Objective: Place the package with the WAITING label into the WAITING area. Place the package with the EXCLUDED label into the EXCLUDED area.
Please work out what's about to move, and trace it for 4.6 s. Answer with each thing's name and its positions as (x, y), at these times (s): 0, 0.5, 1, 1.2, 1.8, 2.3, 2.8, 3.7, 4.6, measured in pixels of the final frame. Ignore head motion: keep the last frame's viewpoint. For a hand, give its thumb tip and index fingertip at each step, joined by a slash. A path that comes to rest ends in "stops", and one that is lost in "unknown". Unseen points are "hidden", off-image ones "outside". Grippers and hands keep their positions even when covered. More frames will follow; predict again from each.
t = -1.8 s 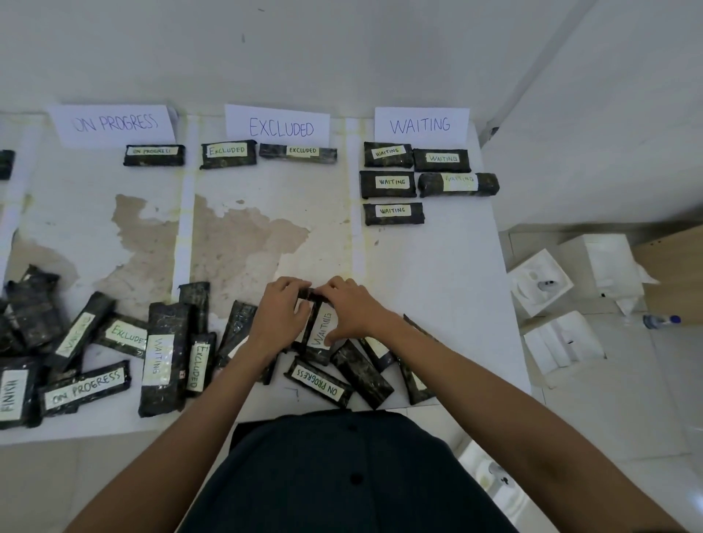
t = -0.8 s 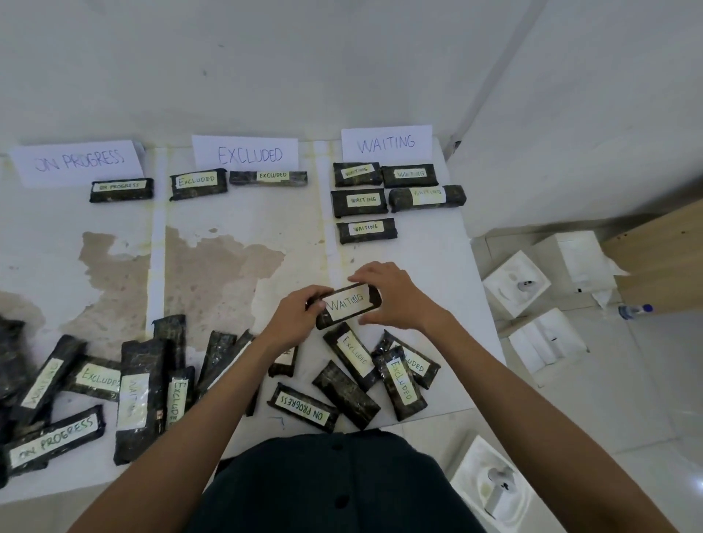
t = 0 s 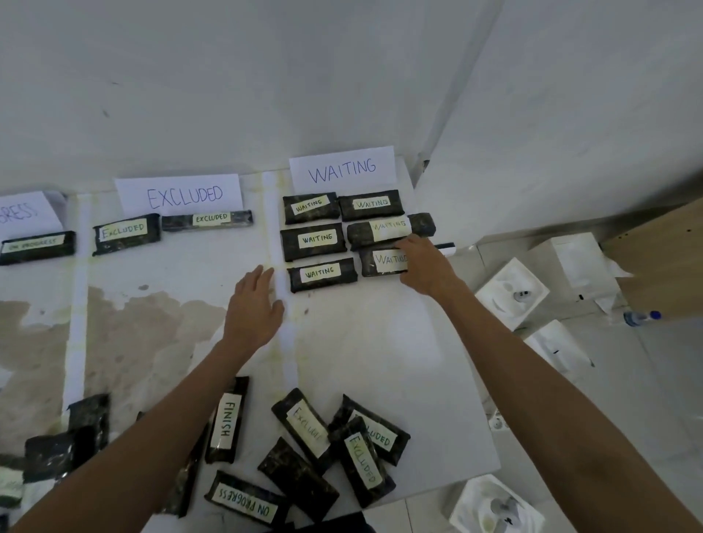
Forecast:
black EXCLUDED package with faint lettering: (306, 429) (306, 429) (305, 426) (300, 420) (227, 305) (213, 251) (209, 249) (215, 249) (215, 249)
black EXCLUDED package with yellowish label: (361, 462) (361, 462) (361, 462) (361, 462) (361, 462) (361, 462) (361, 462) (358, 448) (262, 420)
left hand: (277, 302)/(267, 272) (279, 319)/(275, 288) (250, 386)/(250, 354) (224, 387)/(224, 354) (155, 334)/(160, 304) (162, 285)/(152, 250) (167, 292)/(166, 264) (310, 439)/(331, 415) (233, 441)/(255, 400)
right hand: (406, 274)/(397, 248) (388, 293)/(379, 262) (292, 431)/(305, 396) (288, 433)/(297, 398) (215, 327)/(219, 288) (207, 264)/(202, 241) (206, 264)/(199, 240) (346, 473)/(372, 441) (252, 452)/(272, 403)

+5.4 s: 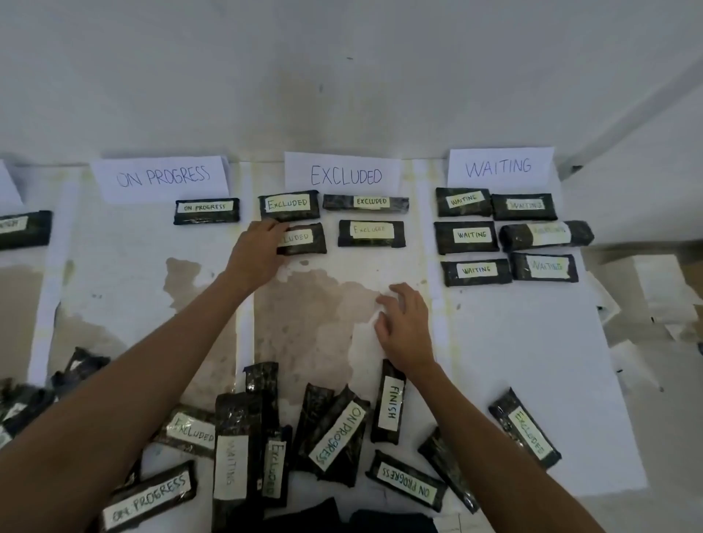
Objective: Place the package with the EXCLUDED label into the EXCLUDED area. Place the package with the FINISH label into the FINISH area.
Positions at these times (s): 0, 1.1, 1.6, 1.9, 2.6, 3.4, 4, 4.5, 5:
small black EXCLUDED package: (525, 429) (529, 437) (525, 435) (523, 424) (380, 313) (372, 267) stops
black FINISH package: (390, 401) (390, 401) (390, 401) (390, 401) (390, 401) (390, 401) (391, 404) (403, 402) (310, 405)
left hand: (280, 258)/(284, 225) (443, 384)/(459, 366) (503, 438)/(535, 412) (499, 432)/(522, 406) (371, 333)/(374, 298) (363, 286)/(364, 249) (369, 396)/(414, 380) (367, 389)/(399, 380) (293, 413)/(303, 375)
right hand: (384, 315)/(382, 303) (494, 427)/(507, 398) (520, 464)/(556, 431) (521, 461)/(554, 424) (410, 362)/(421, 323) (394, 326)/(406, 284) (423, 385)/(429, 350) (435, 400)/(437, 365) (351, 395)/(353, 354)

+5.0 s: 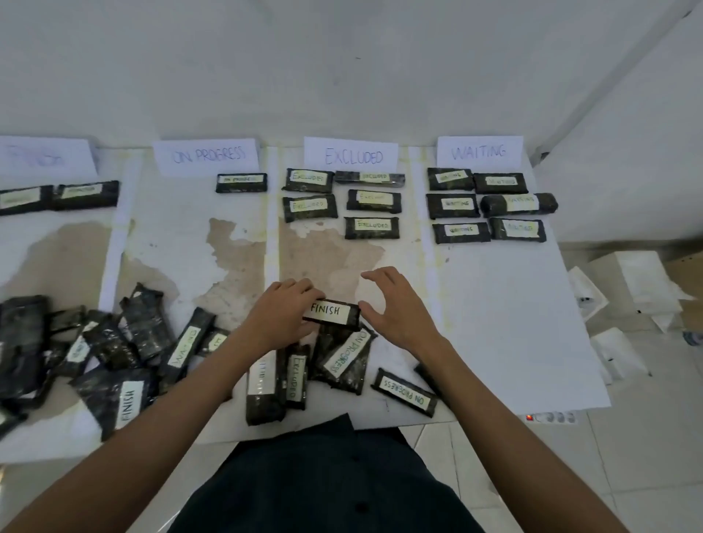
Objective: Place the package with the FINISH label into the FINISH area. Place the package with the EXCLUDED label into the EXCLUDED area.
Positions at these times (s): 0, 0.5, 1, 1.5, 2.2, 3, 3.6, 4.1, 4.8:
black FINISH package: (330, 313) (193, 319) (79, 294) (68, 241) (85, 223) stops
thick black EXCLUDED roll package: (22, 346) (22, 346) (22, 346) (22, 346) (22, 346) (8, 337) (5, 343) (74, 335) (289, 255)
left hand: (316, 322)/(324, 295) (177, 330)/(182, 297) (65, 314)/(64, 282) (50, 252)/(54, 228) (71, 236)/(72, 211) (35, 330)/outside (9, 330)/(30, 322) (99, 315)/(123, 294) (267, 259)/(269, 235)
right hand: (363, 301)/(364, 273) (222, 317)/(225, 290) (153, 307)/(152, 284) (122, 265)/(125, 247) (126, 252)/(133, 236) (54, 305)/(45, 292) (25, 330)/(33, 307) (143, 329)/(107, 290) (322, 273)/(320, 245)

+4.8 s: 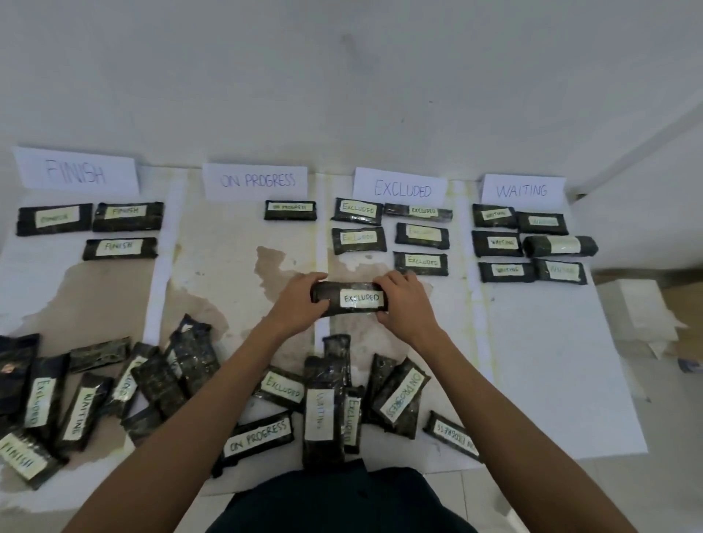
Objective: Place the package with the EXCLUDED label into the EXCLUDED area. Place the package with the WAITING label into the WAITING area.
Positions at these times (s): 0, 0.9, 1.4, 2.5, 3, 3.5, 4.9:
thick black EXCLUDED roll package: (350, 298) (401, 290) (428, 296) (433, 297) stops
large thick black WAITING package: (323, 411) (323, 411) (323, 411) (331, 413) (365, 382) (485, 349) (534, 301)
left hand: (326, 300)/(326, 273) (374, 303)/(376, 270) (398, 309)/(402, 277) (330, 377)/(310, 355) (355, 366)/(345, 359) (435, 353)/(424, 326) (493, 356)/(490, 333)
right hand: (379, 315)/(376, 285) (424, 308)/(423, 281) (451, 312)/(449, 286) (335, 406)/(342, 367) (360, 407)/(368, 349) (493, 380)/(487, 326) (530, 352)/(520, 316)

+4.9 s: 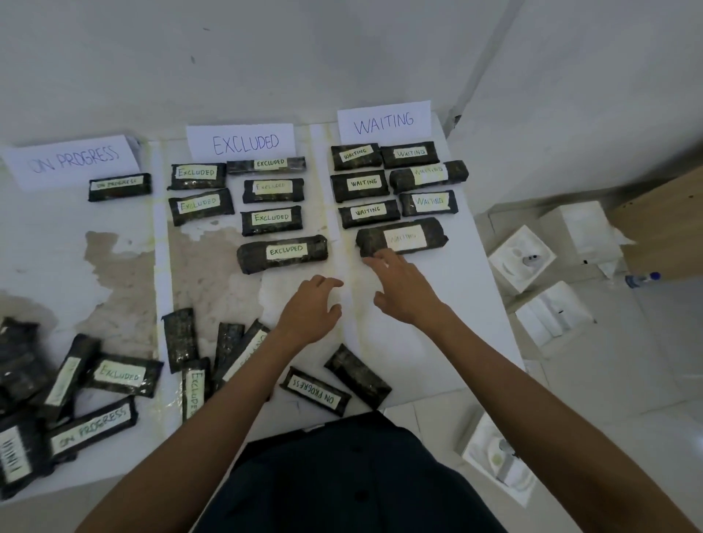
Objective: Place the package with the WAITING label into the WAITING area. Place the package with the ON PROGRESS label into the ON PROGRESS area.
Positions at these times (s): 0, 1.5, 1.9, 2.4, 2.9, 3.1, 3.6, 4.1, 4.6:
black ON PROGRESS package: (358, 376) (284, 359) (177, 355) (80, 300) (23, 220) (25, 206) (38, 200) stops
left hand: (337, 303)/(339, 280) (248, 356)/(259, 345) (156, 356)/(165, 353) (57, 307)/(65, 305) outside outside (9, 239)/outside outside outside
right hand: (379, 292)/(366, 257) (281, 354)/(286, 324) (184, 383)/(187, 329) (103, 325)/(88, 281) (48, 231)/(29, 204) (48, 212)/(33, 194) (59, 204)/(43, 188) (12, 265)/(1, 240) outside/(19, 330)

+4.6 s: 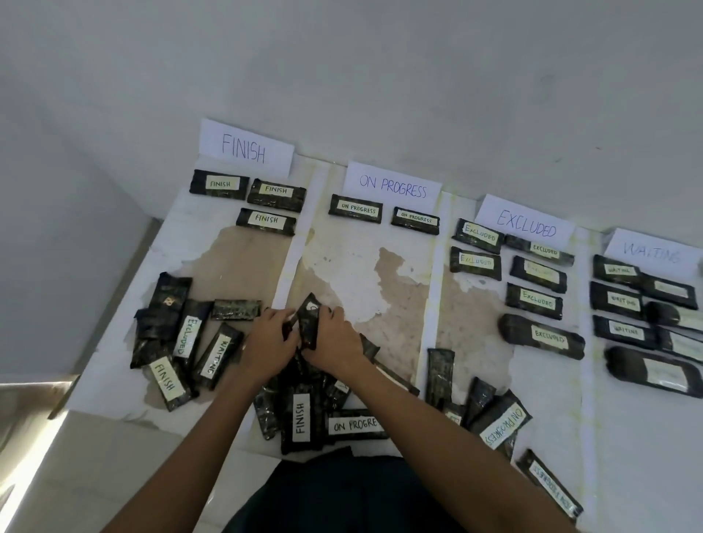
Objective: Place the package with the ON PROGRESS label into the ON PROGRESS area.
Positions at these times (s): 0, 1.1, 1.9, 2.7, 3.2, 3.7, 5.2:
glossy black ON PROGRESS package with faint lettering: (312, 339) (358, 336) (388, 270) (407, 249) stops
black ON PROGRESS package with dark lettering: hidden (307, 325) (307, 325) (307, 325) (307, 325) (306, 329) (353, 236)
left hand: (296, 329)/(292, 309) (344, 330)/(352, 321) (370, 261)/(363, 240) (381, 247)/(381, 233) (304, 287)/(308, 274) (287, 322)/(287, 306) (333, 241)/(352, 219)
right hand: (303, 352)/(325, 311) (357, 346)/(366, 320) (404, 288)/(409, 255) (413, 265)/(419, 236) (339, 312)/(328, 287) (322, 324)/(306, 306) (377, 288)/(378, 271)

